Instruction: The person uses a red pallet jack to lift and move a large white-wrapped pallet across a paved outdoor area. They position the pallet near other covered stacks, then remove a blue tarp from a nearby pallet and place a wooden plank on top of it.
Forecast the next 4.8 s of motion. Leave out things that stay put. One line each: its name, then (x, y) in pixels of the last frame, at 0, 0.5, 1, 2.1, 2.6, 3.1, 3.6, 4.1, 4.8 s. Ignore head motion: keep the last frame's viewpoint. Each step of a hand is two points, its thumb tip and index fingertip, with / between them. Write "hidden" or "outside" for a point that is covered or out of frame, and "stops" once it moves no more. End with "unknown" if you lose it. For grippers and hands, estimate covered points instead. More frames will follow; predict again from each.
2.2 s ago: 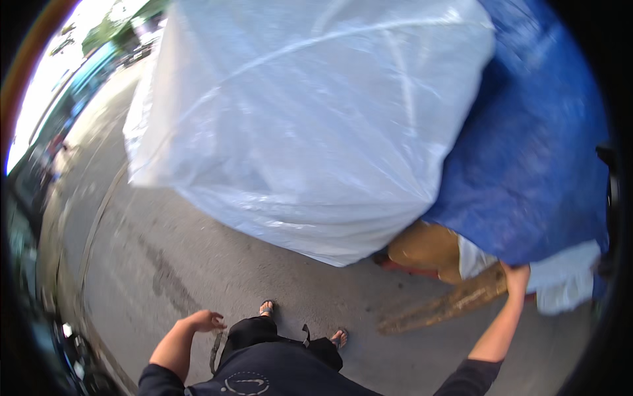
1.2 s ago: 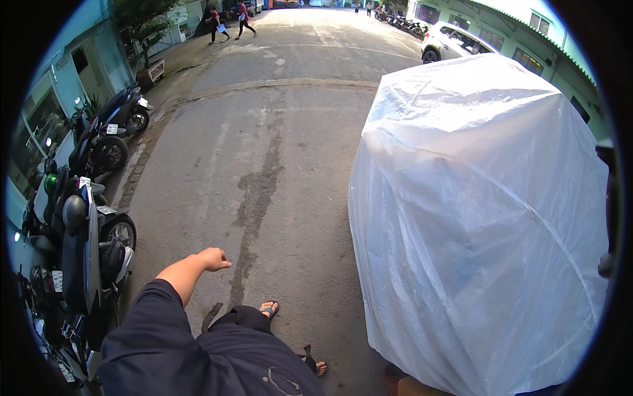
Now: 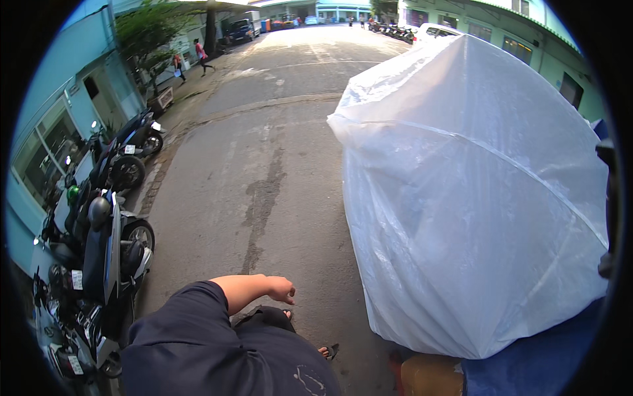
left hand: (294, 305)/(291, 295) (277, 300)/(271, 294) (295, 297)/(290, 289) (248, 188)/(245, 191) (257, 156)/(254, 161) (347, 97)/(346, 99) (373, 111)/(368, 113) (464, 120)/(465, 121) (559, 164)/(567, 161)
right hand: outside outside outside (316, 197)/(322, 202) (325, 108)/(328, 110) (394, 144)/(394, 148) (422, 133)/(423, 137) (453, 155)/(451, 158) (471, 165)/(469, 168)

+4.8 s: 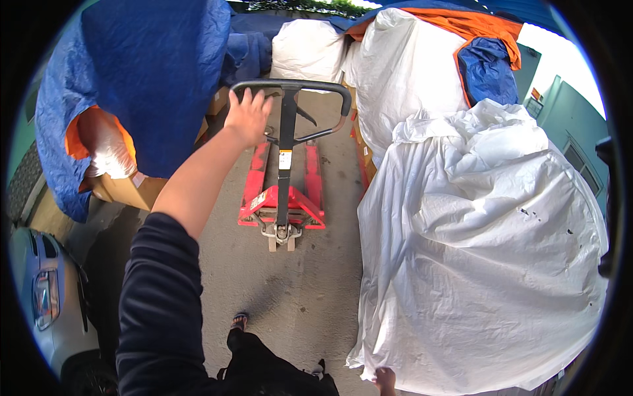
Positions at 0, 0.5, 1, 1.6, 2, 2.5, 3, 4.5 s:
red pallet jack: (283, 198) (291, 197) (273, 221) (262, 284) (252, 350) outside outside hidden
left hand: (263, 136)/(269, 98) (278, 139)/(275, 126) (230, 360)/(233, 348) outside unknown
right hand: (375, 371)/(376, 370) outside outside outside unknown

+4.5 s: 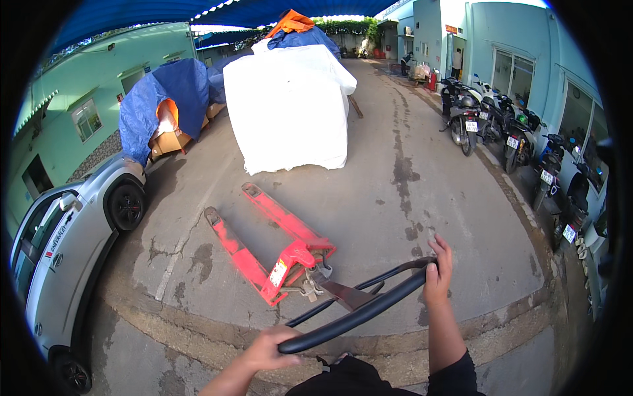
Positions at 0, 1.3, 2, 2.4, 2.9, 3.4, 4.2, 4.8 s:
red pallet jack: (300, 263) (421, 336) (228, 391) (159, 354) (120, 287) (109, 250) (157, 198) (193, 153)
right hand: (425, 259)/(429, 247) (413, 312)/(412, 316) (147, 319)/(160, 323) (114, 287)/(126, 292) (114, 259)/(92, 238) (139, 221)/(117, 205) (164, 157)/(162, 150) (212, 123)/(212, 117)

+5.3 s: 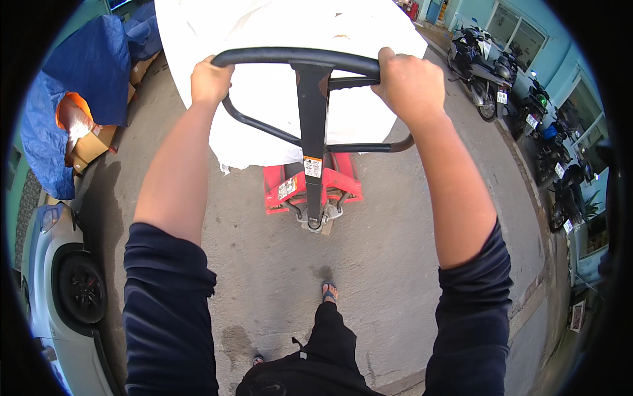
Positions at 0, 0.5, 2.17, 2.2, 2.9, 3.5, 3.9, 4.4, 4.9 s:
red pallet jack: (314, 186) (323, 166) (318, 196) (318, 198) (328, 191) (327, 194) (329, 191) (333, 182) (329, 173)
left hand: (233, 65)/(230, 69) (323, 275)/(320, 270) (283, 384)/(280, 384) (289, 378)/(285, 376) (316, 393)/(313, 395) (313, 379)/(309, 378) (314, 392)/(311, 393) (315, 391)/(315, 393) (302, 383)/(301, 385)
right hand: (383, 85)/(394, 70) (428, 246)/(431, 237) (404, 229)/(409, 219) (399, 251)/(402, 241) (399, 253)/(398, 241) (394, 253)/(388, 245) (369, 280)/(370, 269) (388, 238)/(395, 226) (392, 211)/(397, 200)

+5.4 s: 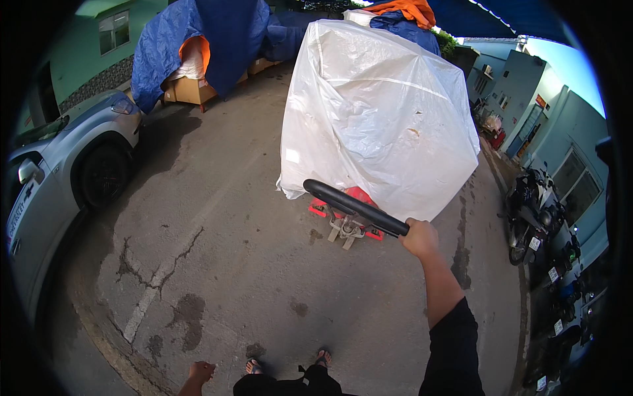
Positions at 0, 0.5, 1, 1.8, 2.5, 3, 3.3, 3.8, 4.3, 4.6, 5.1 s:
red pallet jack: (349, 213) (334, 219) (330, 217) (331, 216) (328, 218) (330, 218) (334, 214) (328, 219) (335, 213) (341, 208) (340, 214)
left hand: (214, 366)/(213, 370) (208, 365)/(206, 367) (199, 365)/(195, 366) (209, 358)/(208, 361) (221, 378)/(217, 379) (212, 361)/(211, 364) (208, 360)/(208, 365) (218, 365)/(217, 370) (226, 363)/(222, 365) (221, 348)/(220, 351) (204, 346)/(202, 349)
right hand: (396, 248)/(402, 241) (394, 253)/(401, 247) (370, 297)/(375, 291) (350, 293)/(359, 287) (332, 320)/(338, 313) (334, 307)/(340, 297) (381, 268)/(389, 263) (370, 311)/(379, 308) (347, 338)/(355, 331) (378, 273)/(389, 269) (391, 279)/(398, 274)

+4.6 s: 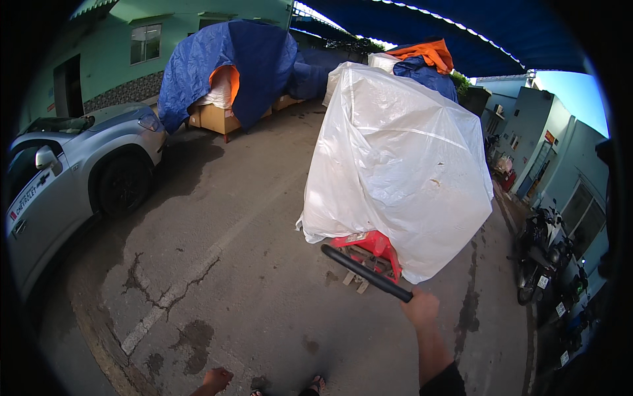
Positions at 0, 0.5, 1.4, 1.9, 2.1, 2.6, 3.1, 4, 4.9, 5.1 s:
red pallet jack: (367, 255) (366, 260) (345, 262) (338, 269) (341, 268) (345, 266) (373, 255) (402, 245) (370, 251) (372, 253)
left hand: (232, 377)/(230, 380) (214, 373)/(211, 376) (216, 394)/(214, 394) (211, 395)/outside (208, 389)/(205, 390) outside (258, 328)/(258, 317) (351, 246)/(337, 249) (304, 341)/(290, 336) (353, 243)/(345, 239)
right hand: (397, 316)/(408, 313) (409, 322)/(416, 317) (363, 367)/(370, 362) (362, 363)/(369, 358) (414, 296)/(418, 293) (399, 302)/(404, 299) (331, 372)/(342, 369) (405, 284)/(409, 297) (320, 381)/(326, 372) (398, 293)/(396, 302)

